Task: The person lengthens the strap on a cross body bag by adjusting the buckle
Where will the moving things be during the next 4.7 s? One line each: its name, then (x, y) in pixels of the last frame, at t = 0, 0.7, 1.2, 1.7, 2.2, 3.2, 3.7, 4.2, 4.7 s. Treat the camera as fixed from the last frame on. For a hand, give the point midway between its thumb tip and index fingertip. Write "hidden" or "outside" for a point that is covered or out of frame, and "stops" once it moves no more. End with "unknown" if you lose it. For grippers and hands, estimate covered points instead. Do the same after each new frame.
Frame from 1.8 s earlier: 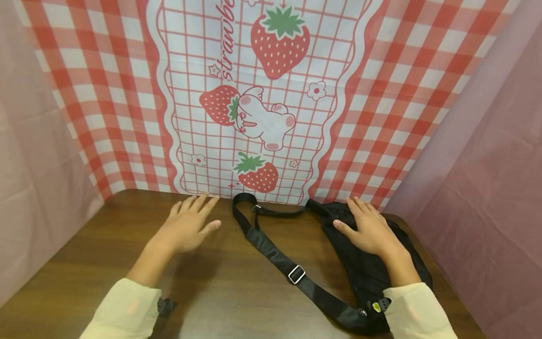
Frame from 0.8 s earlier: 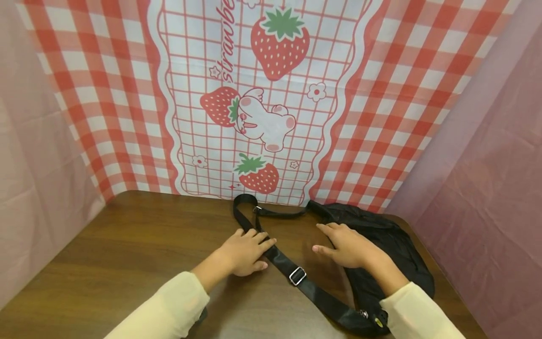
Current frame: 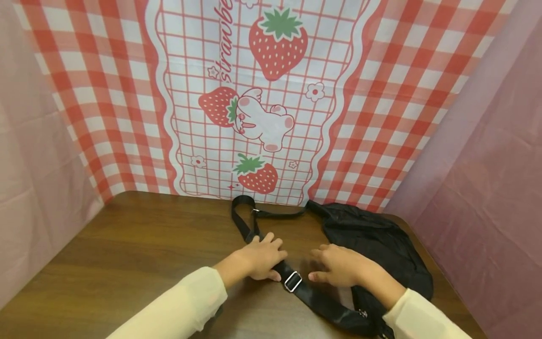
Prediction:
black cross body bag with adjustable strap: (368, 247) (353, 250) (349, 241) (345, 261) (339, 254) (369, 243) (364, 243) stops
left hand: (289, 268) (281, 243) (291, 240) (296, 230) (295, 219) (293, 204) (285, 199) stops
right hand: (314, 265) (303, 270) (305, 253) (306, 235) (298, 222) (297, 205) stops

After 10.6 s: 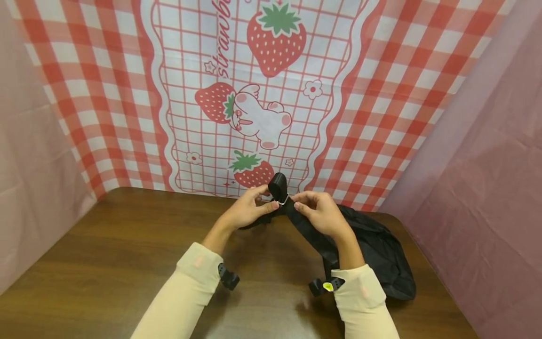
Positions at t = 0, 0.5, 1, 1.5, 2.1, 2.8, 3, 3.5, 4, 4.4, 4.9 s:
left hand: (286, 197) (277, 190) (269, 185) (264, 182) (255, 177) (271, 189) (277, 194) (284, 201) (285, 200) (276, 201) (278, 205)

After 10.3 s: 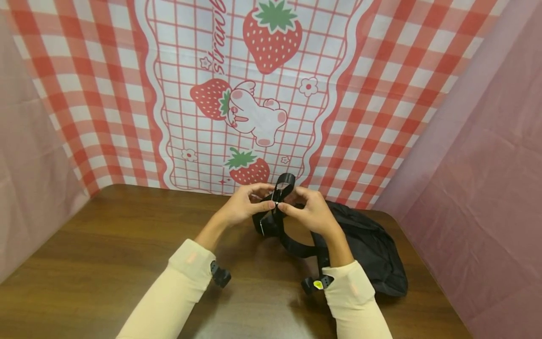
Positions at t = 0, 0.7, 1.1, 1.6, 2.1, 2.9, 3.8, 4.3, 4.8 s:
left hand: (281, 195) (278, 189) (272, 183) (262, 176) (257, 174) (270, 183) (270, 197) (268, 202) (274, 200)
right hand: (285, 203) (283, 209) (287, 211) (291, 216) (297, 219) (284, 202) (289, 192) (287, 199) (284, 201)

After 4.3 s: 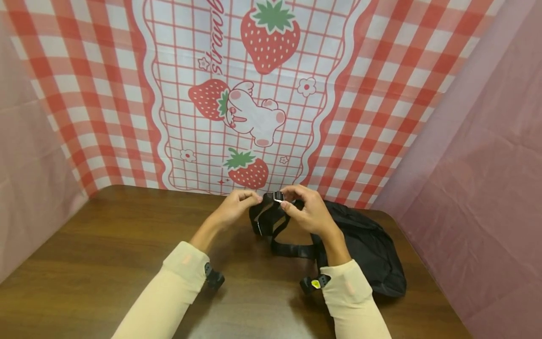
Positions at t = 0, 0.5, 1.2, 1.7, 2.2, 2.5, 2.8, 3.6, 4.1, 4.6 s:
left hand: (267, 202) (273, 200) (270, 199) (273, 198) (273, 199) (274, 199) (273, 202) (278, 191) (278, 188) (279, 186)

